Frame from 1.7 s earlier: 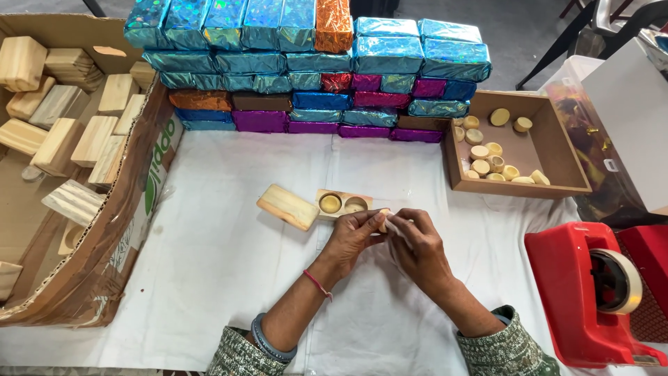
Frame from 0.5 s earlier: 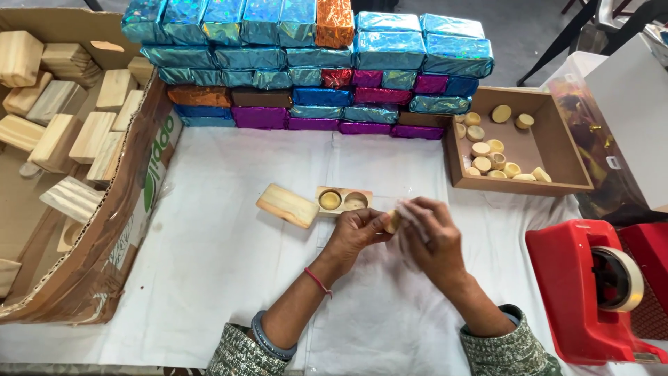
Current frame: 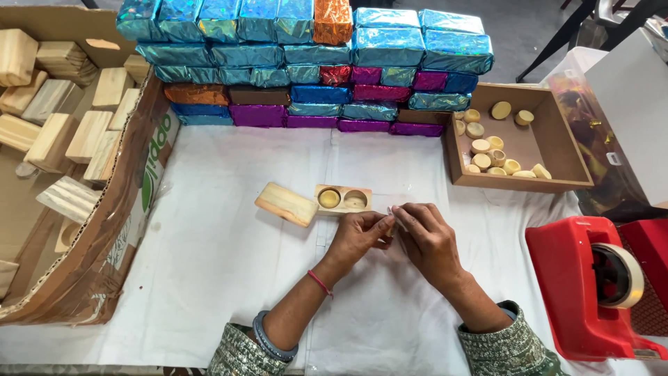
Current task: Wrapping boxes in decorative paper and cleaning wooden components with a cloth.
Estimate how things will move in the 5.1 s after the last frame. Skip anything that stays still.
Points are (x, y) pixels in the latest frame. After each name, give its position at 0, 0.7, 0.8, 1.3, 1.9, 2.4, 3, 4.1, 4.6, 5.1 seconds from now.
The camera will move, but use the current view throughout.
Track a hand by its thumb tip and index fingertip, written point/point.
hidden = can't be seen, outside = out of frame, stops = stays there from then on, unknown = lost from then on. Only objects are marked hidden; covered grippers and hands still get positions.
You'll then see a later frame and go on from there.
pale pink cloth: (397, 230) (407, 247) (405, 240) (399, 245) (387, 251) (407, 256) (399, 237) (408, 242) (389, 251) (396, 242)
left hand: (391, 220)/(396, 222) (380, 208)/(392, 202) (380, 207)/(392, 202) (388, 217)/(393, 201) (383, 212)/(390, 206) (392, 227)/(394, 204) (378, 208)/(384, 195) (388, 210)/(391, 215) (380, 207)/(382, 193) (398, 222)/(396, 199)
right hand: (400, 223)/(397, 204) (408, 219)/(406, 203) (403, 219)/(400, 202) (402, 225)/(397, 207) (396, 230)/(389, 212) (405, 226)/(397, 219) (407, 217)/(402, 197) (405, 216)/(405, 196) (399, 224)/(395, 205) (407, 220)/(399, 203)

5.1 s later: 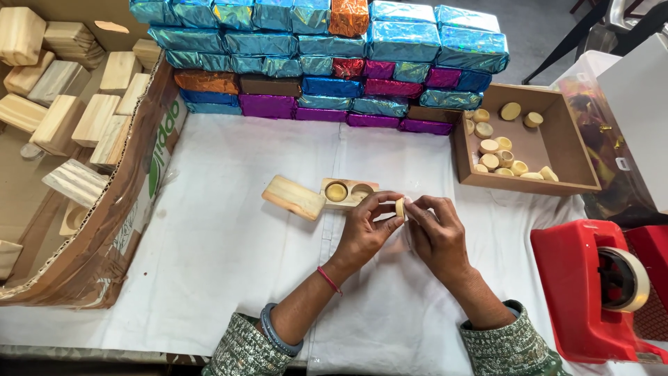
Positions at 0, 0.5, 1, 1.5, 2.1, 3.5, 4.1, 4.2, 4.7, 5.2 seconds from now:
pale pink cloth: (401, 239) (417, 254) (395, 240) (401, 234) (410, 246) (399, 243) (409, 240) (412, 233) (407, 246) (406, 248)
left hand: (403, 219)/(402, 197) (405, 220)/(405, 195) (394, 209)/(405, 205) (404, 219)/(410, 210) (396, 208)/(405, 199) (390, 204)/(409, 205) (382, 198)/(395, 215) (385, 200)/(398, 217) (408, 221)/(412, 209) (408, 226)/(412, 208)
right hand: (412, 218)/(405, 200) (415, 221)/(408, 211) (411, 215)/(405, 199) (408, 222)/(402, 206) (412, 216)/(417, 195) (412, 220)/(410, 204) (421, 215)/(414, 201) (427, 209)/(420, 195) (415, 212)/(412, 193) (417, 213)/(413, 196)

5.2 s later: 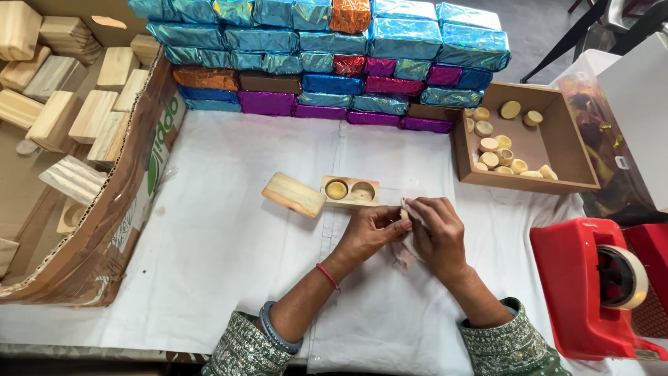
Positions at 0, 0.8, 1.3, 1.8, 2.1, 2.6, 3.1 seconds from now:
small round wooden cup: (404, 215) (394, 205) (397, 209) (397, 205) (373, 187) (367, 194) (363, 194)
left hand: (407, 225)/(410, 208) (390, 207)/(399, 194) (399, 222)/(403, 197) (396, 217)/(391, 194) (383, 197)/(370, 178) (370, 205)/(365, 195) (363, 195)/(360, 184)
right hand: (416, 212)/(411, 195) (413, 214)/(408, 198) (407, 222)/(401, 208) (414, 211)/(410, 197) (403, 222)/(399, 204) (418, 211)/(416, 195) (419, 209)/(416, 194)

